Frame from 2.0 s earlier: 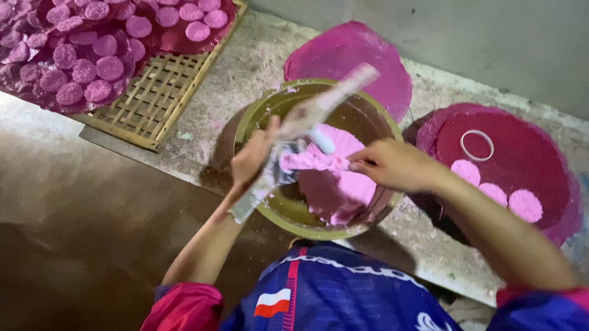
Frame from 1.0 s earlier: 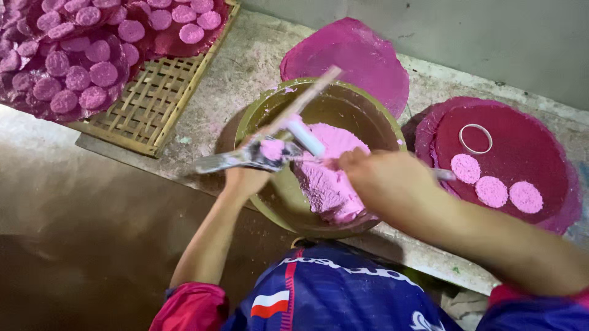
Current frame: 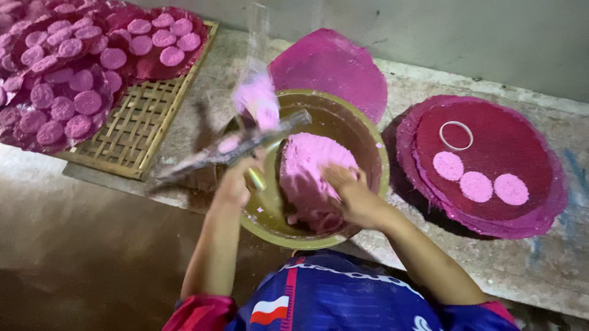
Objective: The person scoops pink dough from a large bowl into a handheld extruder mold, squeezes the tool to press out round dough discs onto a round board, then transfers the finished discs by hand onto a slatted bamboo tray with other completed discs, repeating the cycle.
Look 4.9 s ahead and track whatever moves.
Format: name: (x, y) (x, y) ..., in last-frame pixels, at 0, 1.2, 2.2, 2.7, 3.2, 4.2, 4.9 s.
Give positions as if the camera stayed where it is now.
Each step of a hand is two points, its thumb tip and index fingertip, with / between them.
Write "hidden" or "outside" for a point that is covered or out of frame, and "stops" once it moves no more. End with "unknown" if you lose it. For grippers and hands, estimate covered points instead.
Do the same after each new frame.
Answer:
metal dough extruder press with brass nozzle: (247, 129) (509, 197) (571, 209) (491, 210) (482, 186) (450, 172) (461, 166)
white plastic ring: (456, 135) (456, 135) (432, 177) (455, 182) stops
left hand: (256, 165)/(262, 156) (467, 191)/(477, 163) (414, 208)/(423, 187) (455, 172)/(446, 148) (417, 138)/(428, 126) (392, 121)/(402, 123) (405, 117)/(417, 119)
right hand: (328, 196)/(317, 164) (548, 276)/(493, 245) (530, 262)/(521, 228) (551, 260)/(490, 254) (534, 195)/(510, 231) (483, 189)/(475, 211) (495, 181)/(485, 194)

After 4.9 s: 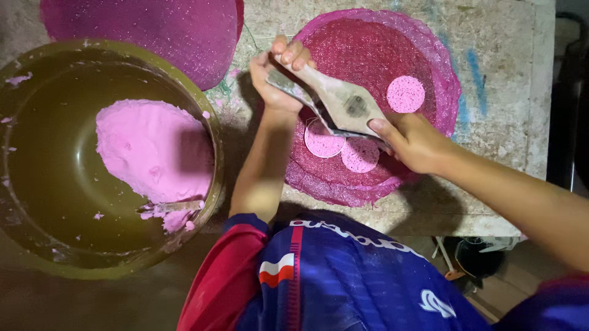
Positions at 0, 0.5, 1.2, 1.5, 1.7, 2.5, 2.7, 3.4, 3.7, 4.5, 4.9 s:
metal dough extruder press with brass nozzle: (339, 109) (383, 114) (449, 148) (446, 147) (446, 145) (341, 97) (320, 80) (307, 73) (313, 83) (307, 70) (415, 75)
white plastic ring: (325, 138) (325, 138) (322, 135) (319, 135) (321, 135) (311, 102) (311, 102) (311, 102) (311, 102) (311, 102) (308, 96)
left hand: (263, 52)/(277, 53) (296, 128)/(311, 115) (302, 137)/(313, 121) (320, 158)/(298, 101) (322, 159)/(298, 101) (242, 36)/(287, 38) (218, 33)/(249, 43) (217, 28)/(242, 43) (230, 45)/(253, 56) (220, 38)/(249, 38) (319, 113)/(288, 66)
right hand: (374, 122)/(374, 131) (439, 166)/(394, 144) (468, 204)/(422, 170) (463, 202)/(418, 173) (464, 201)/(418, 169) (375, 103)/(376, 139) (352, 80)/(376, 116) (332, 83)/(351, 95) (340, 88)/(359, 107) (344, 78)/(353, 89) (443, 118)/(401, 118)

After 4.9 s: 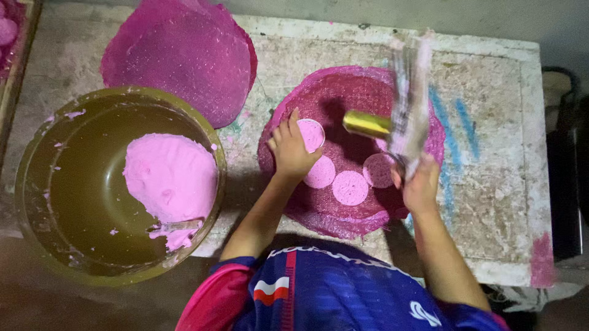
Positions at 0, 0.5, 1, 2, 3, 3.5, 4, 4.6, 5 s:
metal dough extruder press with brass nozzle: (405, 120) (417, 168) (314, 257) (198, 220) (153, 195) (107, 220) (108, 219) (106, 217) (180, 189)
small metal spatula knife: (179, 226) (179, 226) (179, 226) hidden hidden (224, 186) (253, 202) (251, 214) (241, 197)
white plastic ring: (308, 135) (342, 145) (347, 147) stops
left hand: (321, 151)/(293, 109) (359, 156)/(341, 108) (339, 285)/(368, 234) (184, 248)/(199, 239) (164, 226)/(164, 222) (131, 214)/(119, 206) (132, 210)/(105, 205) (131, 208)/(102, 203) (172, 196)/(146, 178)
right hand: (432, 158)/(396, 158) (426, 192)/(399, 219) (369, 280)/(385, 235) (224, 161)/(195, 167) (195, 199)/(132, 202) (240, 185)/(229, 179) (268, 203)/(245, 202) (275, 218)/(243, 208) (290, 199)/(247, 179)

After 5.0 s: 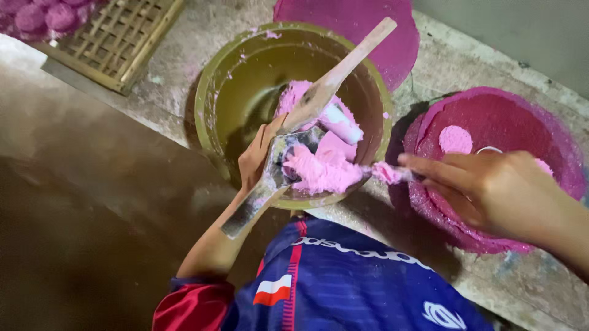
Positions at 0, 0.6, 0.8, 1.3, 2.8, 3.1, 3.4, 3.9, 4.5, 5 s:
metal dough extruder press with brass nozzle: (294, 143) (289, 142) (261, 115) (268, 100) (273, 132) (265, 127) (239, 100) (219, 93) (435, 255) (504, 224)
small metal spatula knife: (370, 171) (333, 157) (310, 116) (318, 133) (299, 143) (307, 147) (282, 127) (299, 149) (319, 174) (319, 174)
left hand: (283, 146)/(273, 119) (298, 149)/(294, 132) (275, 123)/(269, 107) (279, 110)/(253, 79) (276, 141)/(270, 104) (270, 134)/(268, 105) (253, 120)/(225, 92) (257, 138)/(224, 107) (406, 260)/(418, 214) (477, 234)/(491, 201)
right hand: (443, 190)/(407, 155) (369, 174)/(339, 152) (362, 146)/(346, 116) (335, 146)/(328, 126) (320, 156)/(321, 146) (337, 165)/(330, 149) (304, 147)/(295, 128) (306, 154)/(306, 114) (499, 315)/(503, 305) (563, 307)/(498, 242)

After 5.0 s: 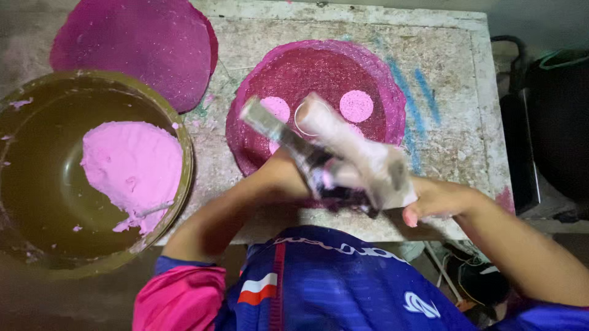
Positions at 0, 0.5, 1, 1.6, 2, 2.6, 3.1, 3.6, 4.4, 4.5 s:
metal dough extruder press with brass nozzle: (350, 165) (415, 125) (342, 154) (328, 115) (338, 116) (323, 116) (332, 108) (374, 96) (461, 147) (455, 145)
white plastic ring: (311, 119) (313, 128) (315, 129) (315, 129) (315, 129) (315, 129) (315, 129) (315, 127) (292, 142) (292, 142)
round red and pink mesh mat stack: (316, 121) (316, 121) (316, 121) (316, 121) (316, 121) (316, 121) (316, 121) (316, 121) (320, 130) (324, 130)
left hand: (332, 186)/(339, 147) (314, 155)/(313, 144) (271, 104)/(298, 76) (263, 66)/(266, 65) (274, 71)/(284, 70) (267, 63)/(273, 64) (272, 54)/(279, 56) (306, 138)/(316, 99) (251, 88)/(257, 87) (246, 108)/(251, 103)
right hand: (404, 222)/(360, 182) (416, 193)/(389, 155) (397, 172)/(372, 197) (369, 123)/(371, 163) (372, 124)/(382, 166) (357, 126)/(362, 159) (363, 119)/(371, 150) (414, 137)/(375, 138) (476, 195)/(436, 163) (469, 194)/(431, 162)

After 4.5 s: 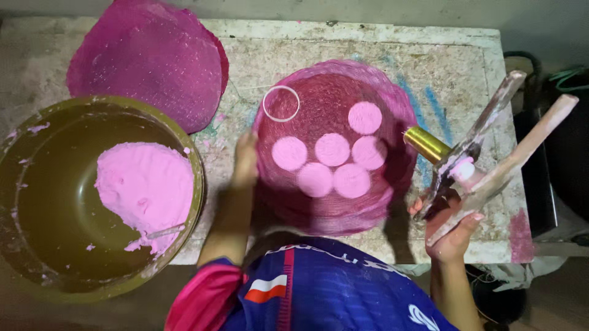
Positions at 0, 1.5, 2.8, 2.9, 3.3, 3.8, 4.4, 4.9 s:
metal dough extruder press with brass nozzle: (467, 168) (333, 177) (304, 146) (313, 148) (311, 134) (342, 125) (475, 176) (307, 232)
white plastic ring: (281, 103) (281, 103) (281, 103) (281, 103) (281, 103) (299, 160) (313, 123) (316, 130)
round red and pink mesh mat stack: (333, 147) (344, 142) stops
left hand: (255, 124)/(260, 118) (247, 116)/(294, 95) (227, 102)/(243, 116) (241, 106)/(256, 118) (234, 94)/(252, 104) (296, 172)/(289, 128) (312, 146)/(311, 91) (332, 258)/(323, 247)
right hand: (483, 220)/(442, 183) (371, 182)/(361, 209) (329, 155)/(345, 173) (338, 153)/(355, 171) (336, 143)/(348, 154) (384, 161)/(363, 155) (486, 212)/(449, 196) (356, 262)/(370, 223)

